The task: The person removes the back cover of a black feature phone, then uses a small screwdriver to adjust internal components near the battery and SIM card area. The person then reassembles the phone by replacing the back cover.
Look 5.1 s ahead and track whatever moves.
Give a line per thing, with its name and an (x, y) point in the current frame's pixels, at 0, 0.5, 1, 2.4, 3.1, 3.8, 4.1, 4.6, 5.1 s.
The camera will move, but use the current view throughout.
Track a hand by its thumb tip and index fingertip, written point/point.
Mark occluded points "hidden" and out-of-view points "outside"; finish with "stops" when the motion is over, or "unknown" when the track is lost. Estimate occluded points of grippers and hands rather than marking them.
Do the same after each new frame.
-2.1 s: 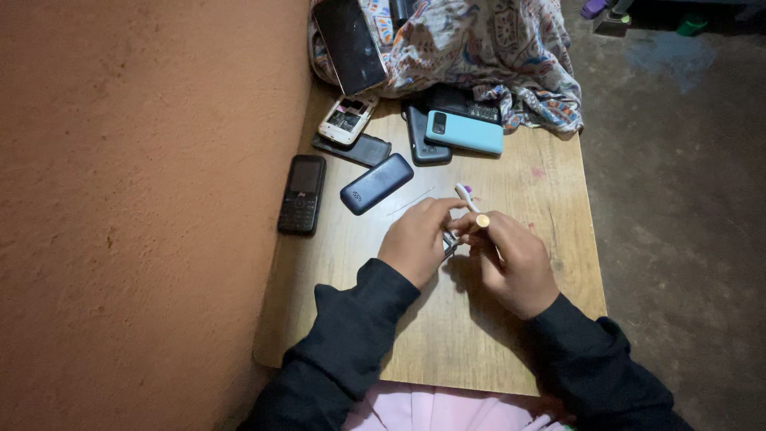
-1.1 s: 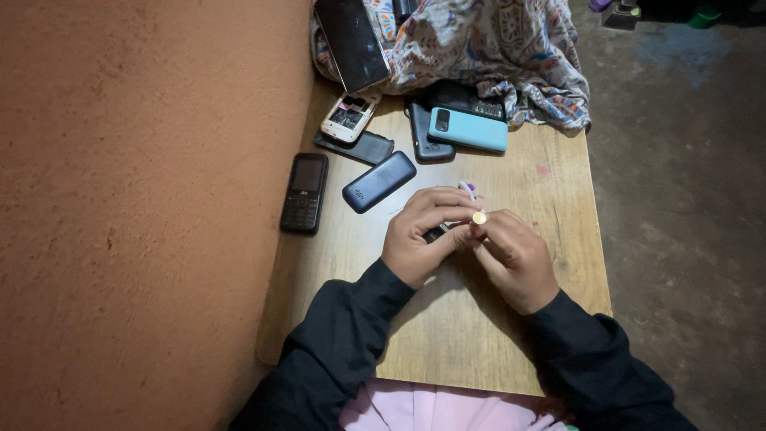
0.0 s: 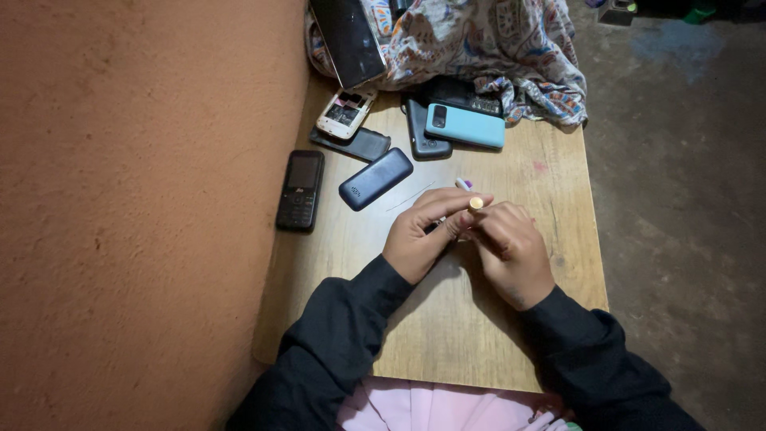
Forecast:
black feature phone with open back: (433, 230) (434, 230) (436, 239) (435, 241) (445, 247) (445, 247) (442, 251) stops

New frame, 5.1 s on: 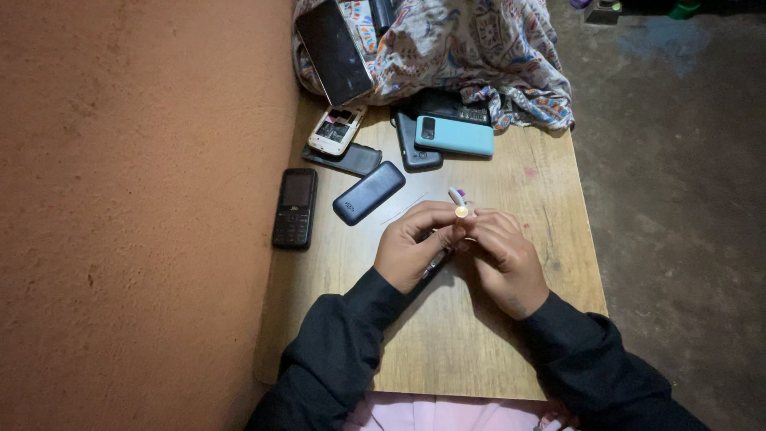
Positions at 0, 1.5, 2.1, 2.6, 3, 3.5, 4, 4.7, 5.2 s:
small gold screwdriver: (460, 223) (458, 226) (457, 226) (459, 225) (455, 228) (463, 223) (473, 219) (524, 194) (483, 224)
left hand: (458, 230)/(466, 220) (462, 233)/(458, 224) (461, 234)/(460, 220) (458, 233)/(464, 219) (456, 234)/(453, 224) (455, 232)/(456, 215) (443, 217)/(453, 208) (452, 280)/(432, 229) (437, 275)/(421, 237)
right hand: (469, 249)/(460, 234) (462, 253)/(459, 235) (461, 254)/(458, 235) (472, 250)/(458, 233) (461, 252)/(456, 233) (462, 244)/(458, 222) (469, 239)/(466, 214) (512, 205)/(514, 188) (475, 240)/(470, 220)

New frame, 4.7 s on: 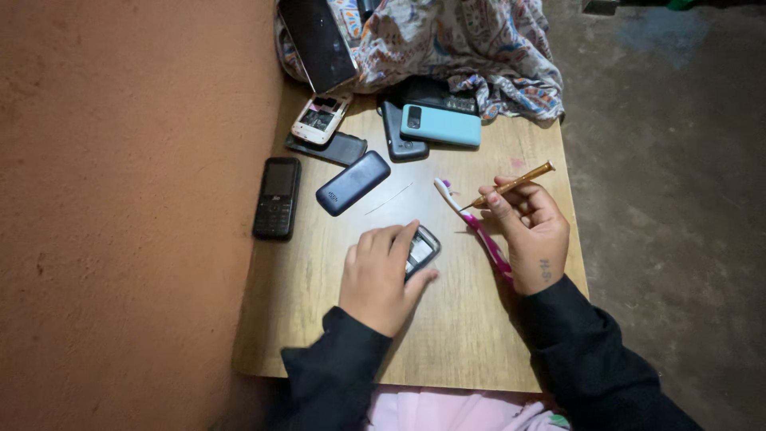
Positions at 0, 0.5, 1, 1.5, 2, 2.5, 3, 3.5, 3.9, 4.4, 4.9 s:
small gold screwdriver: (507, 187) (466, 217) (455, 221) (443, 229) (441, 229) (439, 228) (437, 225) (438, 232) (437, 227) stops
black feature phone with open back: (415, 253) (406, 256) (405, 255) (404, 254) (406, 255) (407, 244) (405, 256) (404, 267) stops
left hand: (434, 274)/(415, 222) (420, 269)/(404, 230) (420, 270)/(406, 230) (421, 270)/(405, 230) (411, 196)/(435, 185) (441, 235)/(446, 222) (438, 234)/(456, 220) (446, 245)/(451, 236) (438, 233)/(446, 225) (435, 230)/(449, 222) (432, 233)/(434, 200)
right hand: (495, 198)/(498, 181) (458, 233)/(453, 213) (447, 239)/(442, 220) (447, 246)/(434, 229) (445, 247)/(434, 233) (444, 250)/(438, 232) (442, 249)/(434, 227) (447, 249)/(435, 226) (442, 253)/(434, 235) (444, 247)/(433, 230) (435, 250)/(434, 238)

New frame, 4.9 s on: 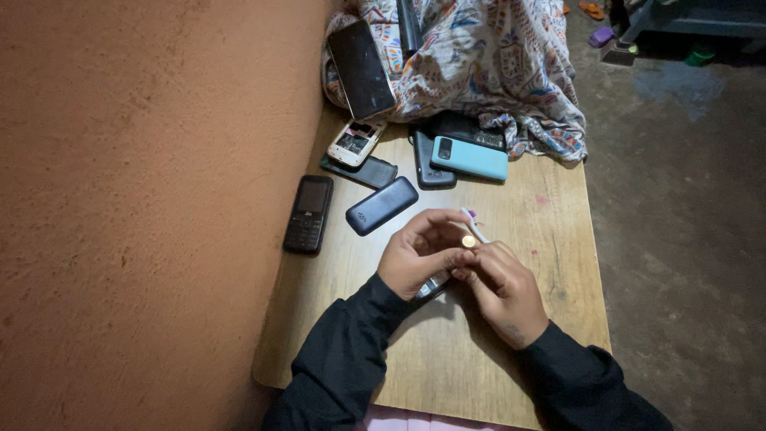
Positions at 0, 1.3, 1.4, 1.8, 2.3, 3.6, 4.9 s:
black feature phone with open back: (431, 285) (434, 262) (436, 260) (435, 263) (434, 263) (430, 268) (434, 269)
left hand: (460, 256)/(464, 224) (471, 258)/(478, 226) (472, 257)/(479, 226) (472, 255)/(478, 226) (471, 251)/(475, 222) (462, 245)/(473, 228) (452, 232)/(451, 191)
right hand: (461, 272)/(462, 260) (472, 270)/(465, 254) (474, 271)/(464, 254) (470, 269)/(470, 253) (469, 269)/(470, 252) (464, 267)/(467, 253) (470, 273)/(480, 220)

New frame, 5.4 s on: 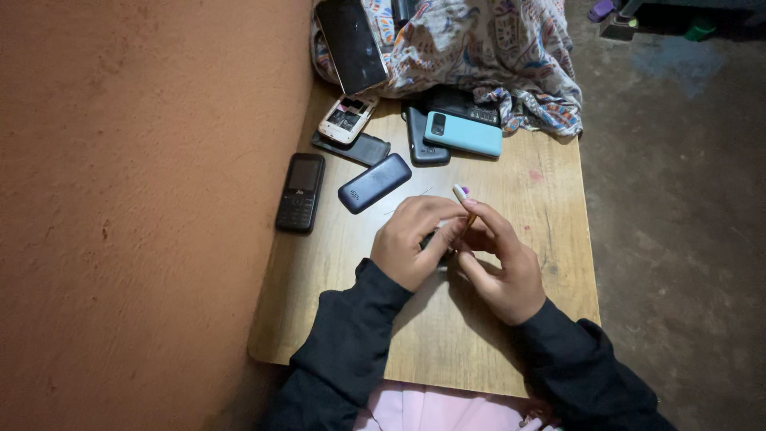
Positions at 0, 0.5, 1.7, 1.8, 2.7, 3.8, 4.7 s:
small gold screwdriver: (468, 224) (467, 227) (464, 231) (464, 231) (481, 226) (500, 251) (484, 256)
left hand: (457, 224)/(460, 209) (459, 236)/(462, 220) (474, 246)/(457, 231) (474, 248)/(454, 232) (436, 203)/(462, 208) (438, 271)/(432, 228) (439, 271)/(432, 232)
right hand: (462, 253)/(472, 202) (460, 258)/(470, 204) (465, 253)/(466, 220) (464, 250)/(465, 230) (480, 238)/(471, 226) (491, 261)/(492, 246) (473, 265)/(473, 247)

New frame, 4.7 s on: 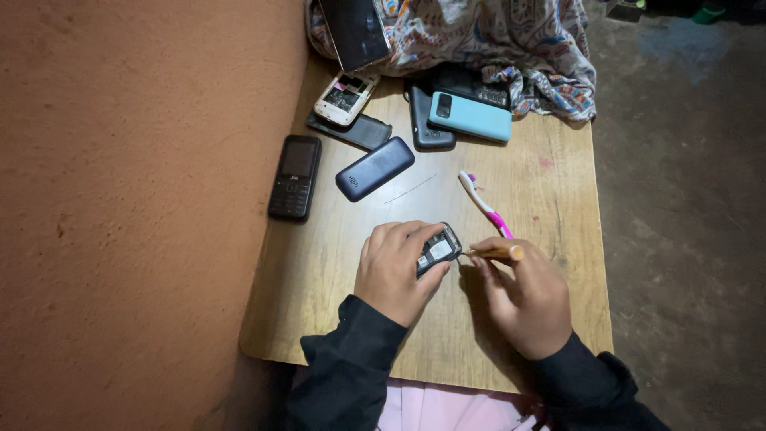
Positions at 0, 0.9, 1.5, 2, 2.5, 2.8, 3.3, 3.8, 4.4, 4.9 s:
small gold screwdriver: (493, 253) (473, 232) (476, 227) (478, 225) (477, 224) (481, 226) (480, 226) (471, 228) (471, 226) (477, 223)
black feature phone with open back: (434, 250) (417, 254) (422, 255) (423, 254) (422, 254) (430, 252) stops
left hand: (444, 267)/(437, 225) (457, 266)/(460, 214) (451, 245)/(462, 232) (454, 244)/(464, 235) (453, 239)/(461, 230) (451, 246)/(466, 229) (459, 244)/(462, 237) (455, 244)/(466, 228) (452, 241)/(459, 232) (455, 243)/(456, 230)
right hand: (480, 262)/(482, 243) (469, 253)/(463, 236) (476, 245)/(463, 226) (480, 228)/(473, 223) (480, 233)/(463, 215) (478, 230)/(467, 225) (472, 236)/(464, 211) (479, 232)/(467, 201) (479, 233)/(464, 214) (474, 228)/(468, 221)

